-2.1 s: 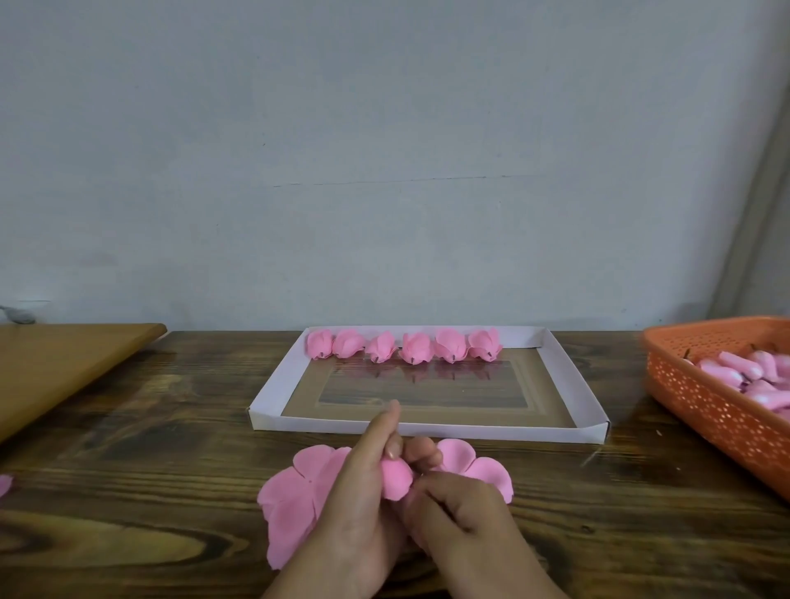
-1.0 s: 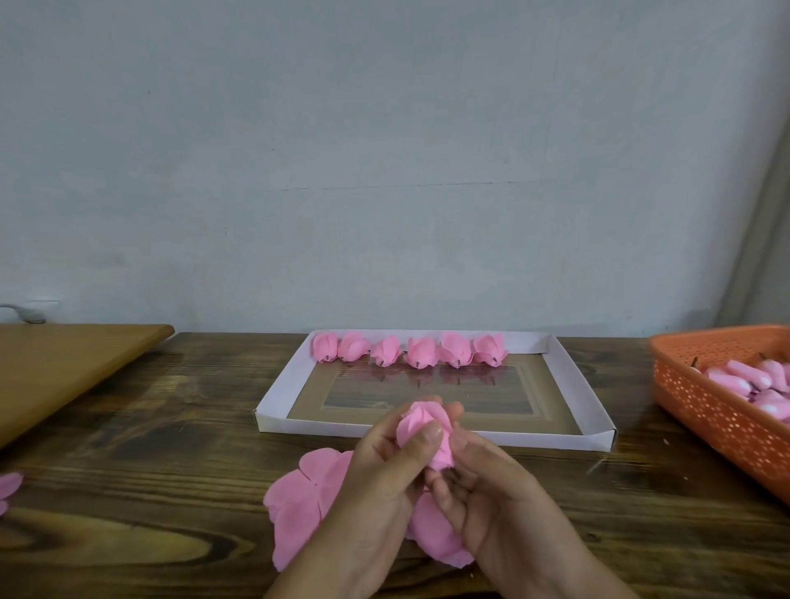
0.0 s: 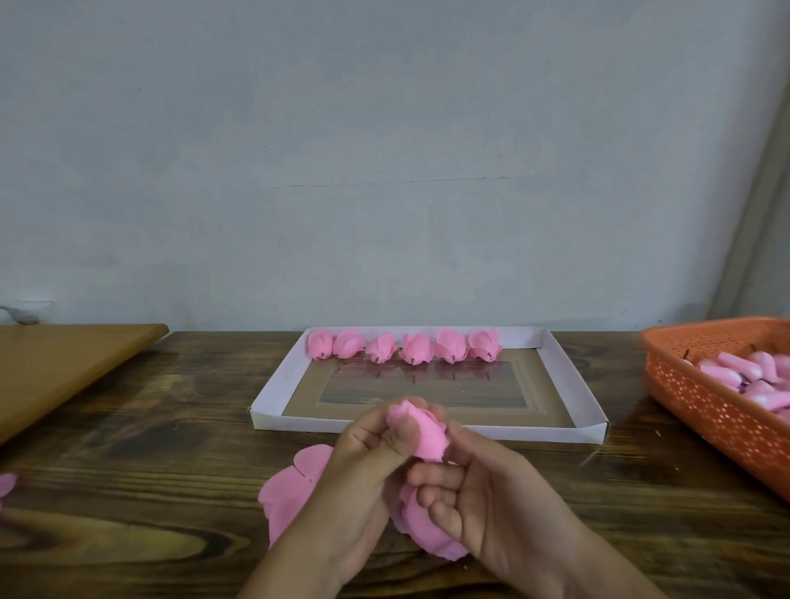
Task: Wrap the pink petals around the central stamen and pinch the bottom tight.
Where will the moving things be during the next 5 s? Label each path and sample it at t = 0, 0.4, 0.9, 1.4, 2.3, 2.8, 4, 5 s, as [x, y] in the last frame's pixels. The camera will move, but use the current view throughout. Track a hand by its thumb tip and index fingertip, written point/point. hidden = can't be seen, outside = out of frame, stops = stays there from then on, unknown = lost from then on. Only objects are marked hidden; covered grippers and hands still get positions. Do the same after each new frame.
pink rosebud on a short stem: [420, 431] [383, 407] [395, 412] [400, 415] [404, 418] [404, 418] [418, 429] [419, 431]
pink five-lobed petal sheet: [430, 521] [430, 521] [448, 490] [450, 482] [472, 452] [475, 452] [454, 462] [443, 467]
left hand: [426, 426]/[441, 421] [368, 393]/[393, 387] [387, 389]/[406, 401] [395, 403]/[416, 407] [405, 397]/[421, 401] [390, 406]/[421, 406] [433, 416]/[437, 410] [430, 413]/[440, 406]
right hand: [434, 429]/[403, 440] [497, 424]/[494, 420] [457, 461]/[474, 477] [459, 462]/[457, 463] [488, 417]/[485, 446] [491, 422]/[479, 434] [451, 432]/[432, 428] [450, 425]/[429, 416]

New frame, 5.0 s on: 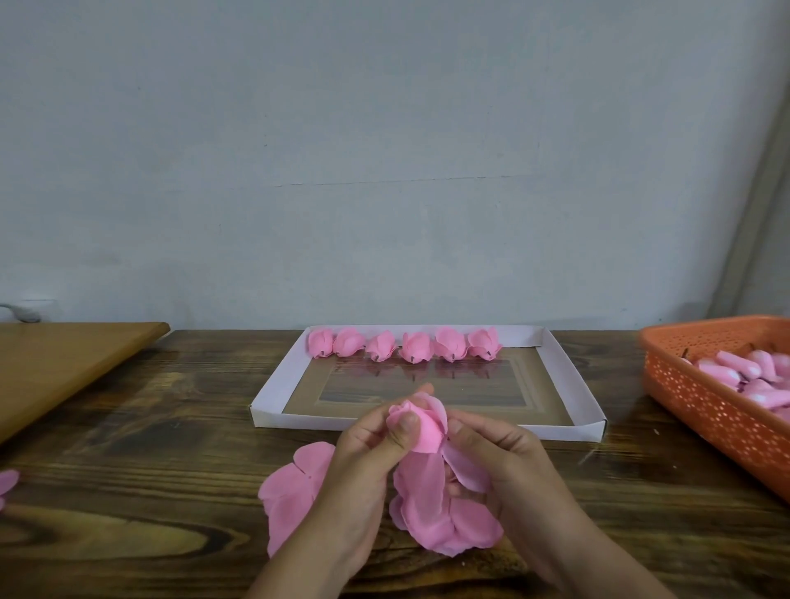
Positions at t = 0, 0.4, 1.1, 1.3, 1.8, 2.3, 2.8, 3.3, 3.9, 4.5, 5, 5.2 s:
left hand: [428, 409]/[438, 403] [438, 419]/[435, 405] [422, 425]/[415, 388] [424, 428]/[419, 398] [421, 423]/[412, 392] [440, 435]/[430, 396] [436, 430]/[430, 401] [428, 416]/[424, 401] [424, 420]/[427, 404] [432, 419]/[429, 404] [445, 429]/[440, 413] [441, 438]/[439, 407]
right hand: [449, 422]/[427, 413] [445, 424]/[420, 429] [440, 453]/[428, 430] [440, 460]/[425, 433] [453, 436]/[465, 408] [462, 419]/[461, 415] [451, 432]/[449, 414] [438, 441]/[429, 420] [435, 444]/[425, 419] [445, 435]/[436, 423] [434, 417]/[414, 420] [436, 419]/[419, 423]

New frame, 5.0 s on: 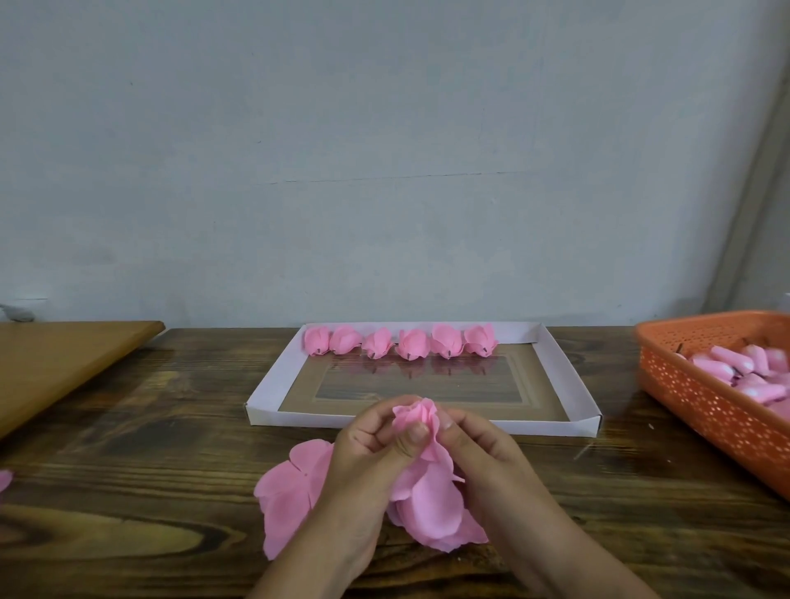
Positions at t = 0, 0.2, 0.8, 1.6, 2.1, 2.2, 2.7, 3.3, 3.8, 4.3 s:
pink rosebud on a short stem: [416, 419] [417, 420] [418, 433] [420, 434] [418, 441] [418, 441] [407, 418] [403, 414] [414, 417] [421, 421]
pink five-lobed petal sheet: [432, 472] [436, 473] [425, 448] [437, 455] [442, 471] [444, 471] [439, 433] [433, 428] [448, 431] [429, 439]
left hand: [439, 426]/[435, 409] [435, 434]/[434, 404] [463, 455]/[440, 398] [426, 422]/[429, 418] [452, 447]/[442, 437] [453, 451]/[441, 440] [395, 407]/[399, 403] [389, 404]/[391, 402] [400, 406]/[406, 400] [413, 414]/[414, 408]
right hand: [429, 414]/[409, 417] [431, 415]/[414, 420] [435, 424]/[423, 425] [437, 427]/[418, 414] [433, 428]/[430, 434] [437, 425]/[430, 436] [440, 433]/[450, 397] [427, 446]/[433, 433] [447, 425]/[449, 428] [425, 460]/[417, 459]

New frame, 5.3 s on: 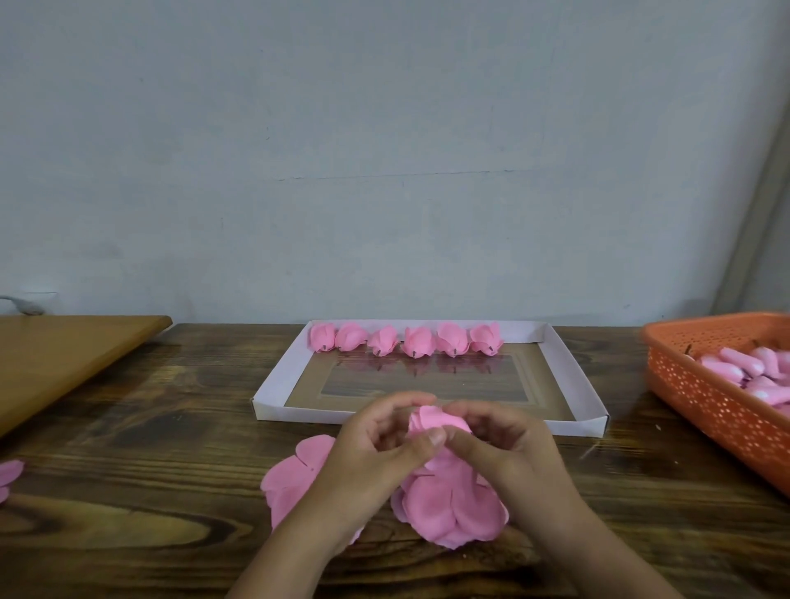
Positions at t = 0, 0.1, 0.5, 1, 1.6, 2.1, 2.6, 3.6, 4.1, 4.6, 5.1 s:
pink rosebud on a short stem: [432, 426] [432, 430] [436, 444] [430, 421] [418, 411] [431, 417] [429, 420] [446, 423] [447, 424] [444, 423] [436, 413]
pink five-lobed petal sheet: [448, 430] [448, 436] [451, 457] [456, 438] [445, 418] [443, 427] [439, 428] [449, 423] stops
left hand: [447, 433]/[440, 394] [449, 442]/[438, 392] [447, 445]/[447, 418] [423, 418]/[435, 412] [414, 414]/[429, 406] [425, 416]/[443, 416] [428, 427]/[446, 429] [448, 451]/[442, 388] [450, 452]/[451, 405] [439, 444]/[441, 407] [423, 426]/[427, 398]
right hand: [439, 434]/[435, 416] [444, 436]/[433, 420] [443, 436]/[435, 428] [459, 419]/[448, 392] [456, 437]/[456, 429] [441, 451]/[437, 444] [435, 456]/[429, 444] [462, 442]/[438, 458] [462, 445]/[438, 459] [466, 448]/[443, 466] [483, 392]/[471, 404]

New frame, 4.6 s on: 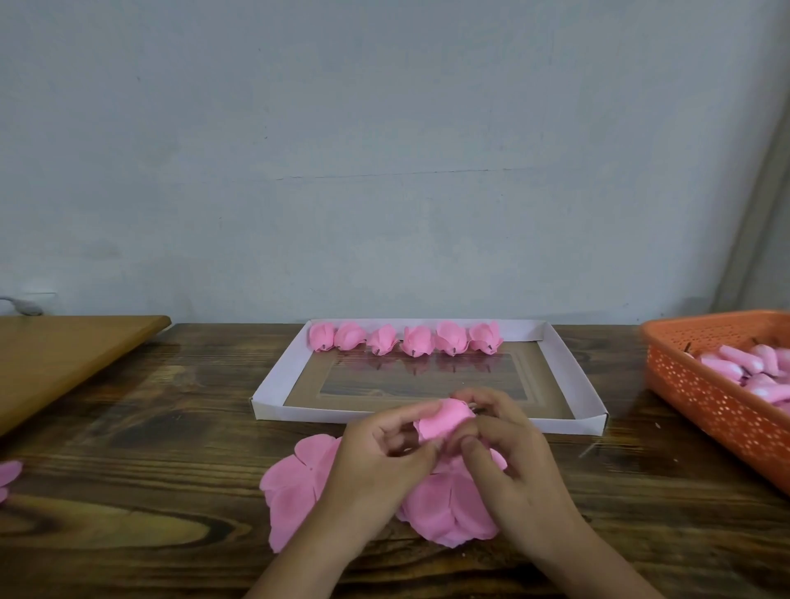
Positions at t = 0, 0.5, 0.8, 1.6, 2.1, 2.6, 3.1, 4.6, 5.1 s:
left hand: [438, 442]/[440, 405] [422, 425]/[426, 397] [423, 421]/[427, 397] [439, 424]/[457, 421] [446, 426]/[458, 441] [434, 419]/[460, 414] [424, 429]/[448, 408] [449, 434]/[438, 394] [435, 425]/[437, 399]
right hand: [465, 447]/[441, 465] [482, 391]/[470, 402] [450, 414]/[450, 416] [434, 439]/[433, 413] [432, 438]/[442, 408] [435, 452]/[431, 416] [434, 446]/[431, 425] [456, 431]/[439, 409] [451, 435]/[440, 407]

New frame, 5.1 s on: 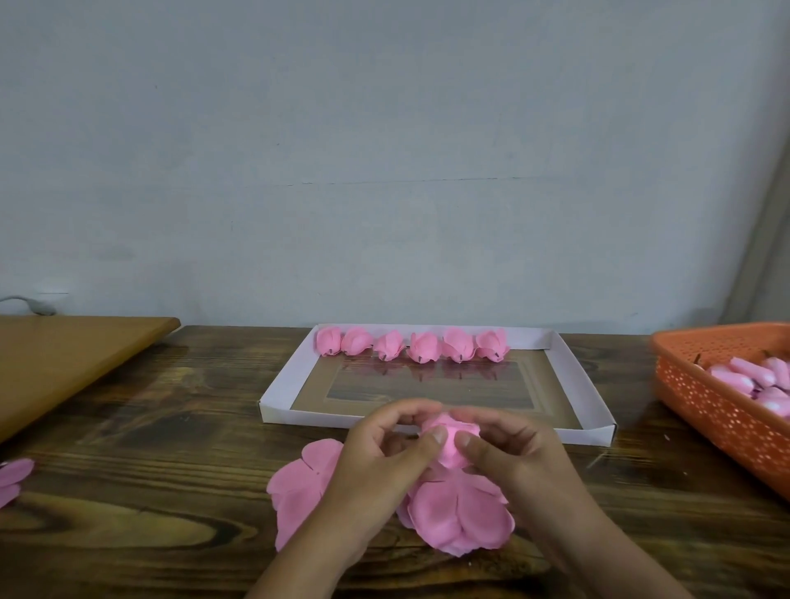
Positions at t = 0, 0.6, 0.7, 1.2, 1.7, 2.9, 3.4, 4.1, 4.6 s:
pink rosebud on a short stem: [449, 440] [461, 442] [458, 443] [457, 442] [466, 423] [412, 448] [395, 447] [397, 461] [398, 459]
pink five-lobed petal sheet: [452, 443] [462, 446] [459, 447] [460, 447] [469, 427] [425, 458] [402, 452] [402, 471] [402, 468]
left hand: [442, 433]/[445, 406] [447, 437]/[454, 426] [444, 431]/[452, 423] [454, 453]/[458, 431] [447, 441]/[450, 427] [448, 418]/[451, 405] [398, 395]/[420, 434] [420, 406]/[411, 429] [426, 403]/[425, 424]
right hand: [459, 443]/[447, 414] [454, 445]/[448, 423] [455, 447]/[445, 426] [452, 436]/[447, 417] [439, 438]/[435, 438] [405, 505]/[415, 420] [413, 493]/[420, 487] [392, 506]/[403, 529] [397, 478]/[378, 494]

